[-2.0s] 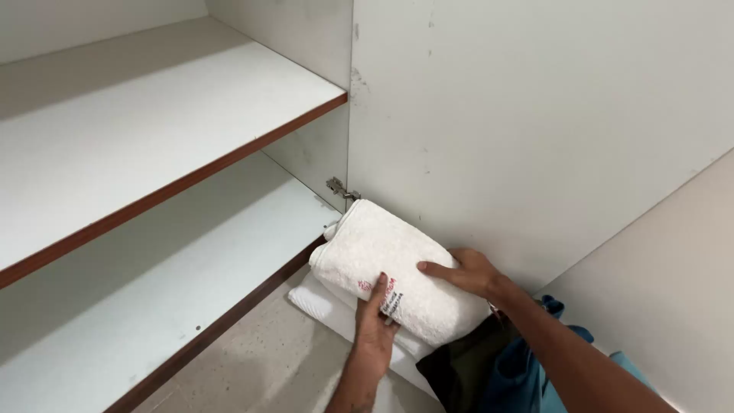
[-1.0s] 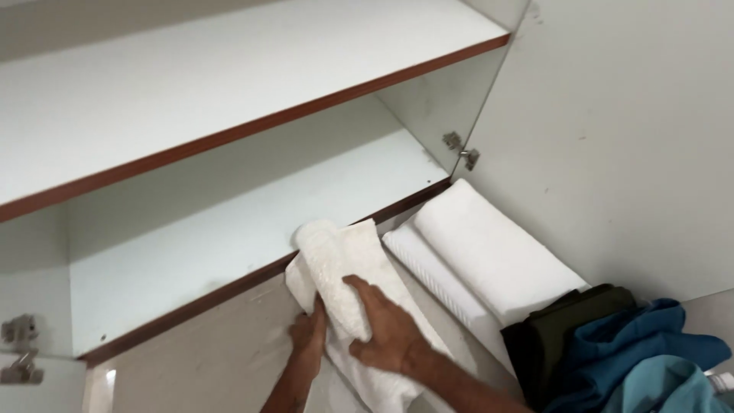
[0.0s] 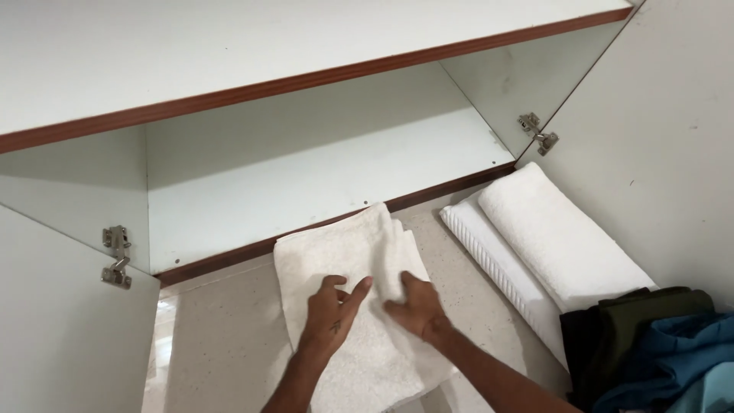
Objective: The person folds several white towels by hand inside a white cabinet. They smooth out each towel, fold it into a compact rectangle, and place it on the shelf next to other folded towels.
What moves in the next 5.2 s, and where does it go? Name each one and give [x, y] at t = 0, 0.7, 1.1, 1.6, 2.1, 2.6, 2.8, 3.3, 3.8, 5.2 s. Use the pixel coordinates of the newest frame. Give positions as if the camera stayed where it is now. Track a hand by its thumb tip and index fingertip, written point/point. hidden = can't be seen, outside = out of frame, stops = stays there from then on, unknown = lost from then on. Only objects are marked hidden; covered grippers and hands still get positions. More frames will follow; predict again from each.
white towel with embroidered logo: [358, 304] [308, 303] [330, 291] [328, 291] [325, 290] [323, 292] [323, 295] [311, 315] stops
left hand: [366, 286]/[342, 283] [200, 304]/[176, 293] [217, 308]/[184, 290] [211, 276]/[193, 278] [218, 282]/[184, 262] [248, 323]/[204, 295] [249, 321]/[204, 292] [294, 307]/[257, 267] [274, 308]/[239, 276] [251, 329]/[219, 290]
right hand: [386, 306]/[396, 298] [400, 282]/[431, 269] [435, 258]/[459, 249] [445, 233]/[449, 223] [439, 243]/[462, 225] [436, 266]/[463, 242] [436, 265]/[466, 246] [340, 299]/[342, 255] [295, 297]/[292, 253] [409, 263]/[427, 228]

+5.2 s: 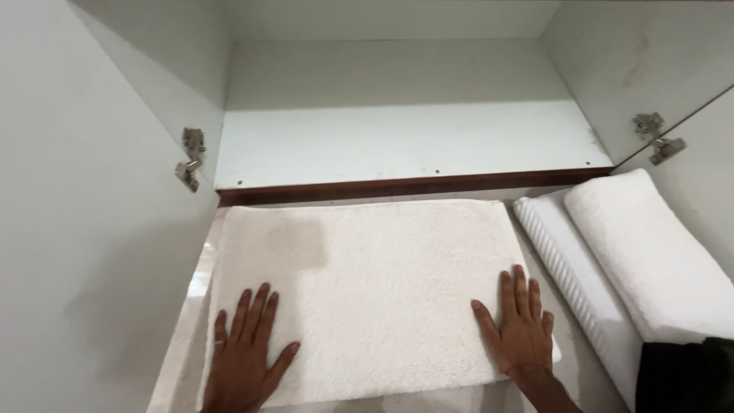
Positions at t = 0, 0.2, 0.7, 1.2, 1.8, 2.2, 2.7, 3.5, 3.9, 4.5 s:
white towel with embroidered logo: [373, 301] [373, 300] [376, 304] [324, 299] [298, 300] [308, 313] [320, 318] [379, 315] [390, 308] [399, 311]
left hand: [296, 342]/[272, 292] [296, 340]/[273, 291] [299, 310]/[276, 281] [231, 252]/[274, 265] [263, 268]/[252, 229] [277, 275]/[235, 244] [248, 299]/[226, 291] [304, 287]/[279, 268] [299, 273]/[295, 289] [318, 291]/[295, 297]
right hand: [479, 307]/[505, 271] [486, 302]/[547, 275] [492, 288]/[533, 266] [262, 307]/[291, 263] [321, 272]/[345, 215] [358, 323]/[418, 315] [367, 263]/[383, 248] [465, 269]/[477, 275] [468, 257]/[482, 253] [485, 248]/[495, 256]

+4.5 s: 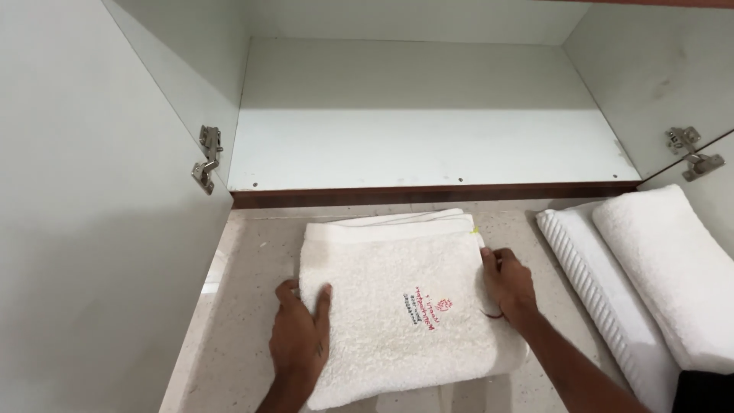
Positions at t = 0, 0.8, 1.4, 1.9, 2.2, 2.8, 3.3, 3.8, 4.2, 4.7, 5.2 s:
white towel with embroidered logo: [401, 310] [394, 303] [402, 291] [396, 286] [393, 297] [372, 285] [380, 281] [385, 276] [386, 281] [389, 291] [388, 299]
left hand: [321, 286]/[296, 292] [327, 323]/[324, 337] [308, 307]/[306, 291] [337, 261]/[317, 290] [331, 271]/[282, 257] [325, 307]/[317, 249] [353, 321]/[327, 250] [349, 300]/[340, 265] [356, 301]/[338, 268] [319, 304]/[328, 277] [319, 324]/[322, 298]
right hand: [485, 251]/[493, 260] [433, 363]/[424, 298] [433, 291]/[424, 264] [418, 269]/[440, 246] [423, 293]/[426, 239] [434, 316]/[431, 261] [407, 325]/[408, 265] [411, 261]/[406, 235] [418, 275]/[414, 234] [438, 288]/[437, 273] [432, 300]/[432, 274]

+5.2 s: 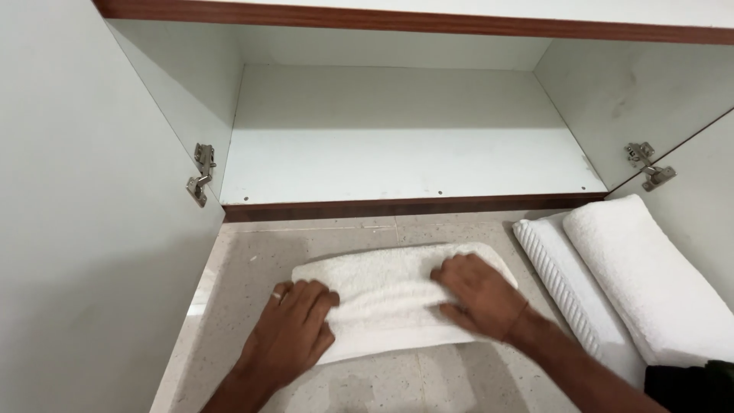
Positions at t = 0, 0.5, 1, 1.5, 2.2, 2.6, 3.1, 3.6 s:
white towel with embroidered logo: [392, 301] [399, 296] [370, 305] outside hidden hidden hidden hidden
left hand: [326, 325]/[329, 300] [324, 361]/[340, 298] [301, 305]/[290, 233] outside unknown
right hand: [435, 301]/[434, 276] [434, 328]/[430, 279] [438, 345]/[424, 276] outside unknown

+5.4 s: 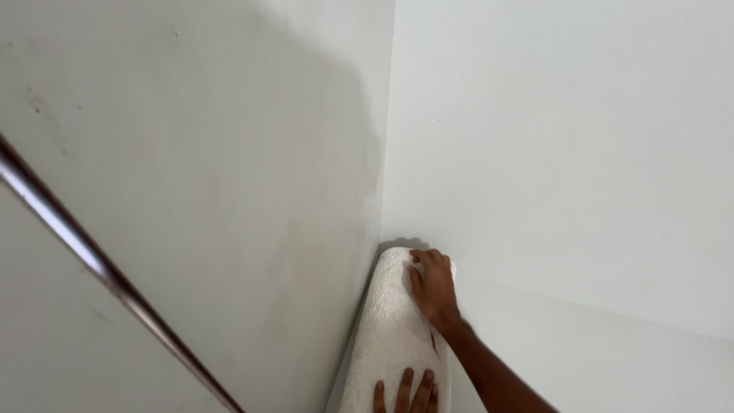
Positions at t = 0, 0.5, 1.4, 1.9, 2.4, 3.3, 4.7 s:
white towel with embroidered logo: [396, 338] [392, 368] outside stops
right hand: [413, 269]/[412, 253] [389, 230]/[393, 235] outside outside/[428, 402] outside/[390, 405] outside unknown

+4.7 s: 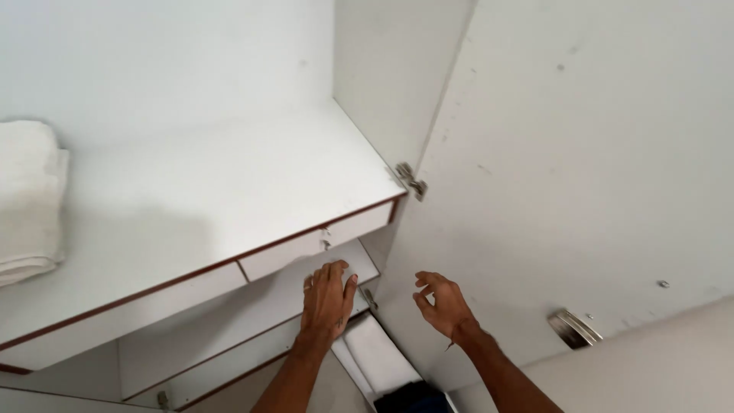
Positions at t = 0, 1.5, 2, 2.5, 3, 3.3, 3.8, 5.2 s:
plain white towel: [378, 353] [378, 353] [422, 284] [432, 258] [490, 211] [547, 187] [424, 141] [126, 67]
left hand: [353, 276]/[344, 266] [402, 333]/[384, 327] [418, 314]/[395, 325] [430, 310]/[417, 294] [449, 294]/[425, 251] [450, 251]/[425, 177] [389, 162]/[316, 117] [160, 136]/[144, 152]
right hand: [417, 295]/[417, 277] [443, 332]/[447, 316] [430, 338]/[435, 313] [437, 306]/[433, 296] [461, 236]/[432, 239] [481, 184]/[433, 191] [449, 121]/[389, 147] [203, 126]/[225, 119]

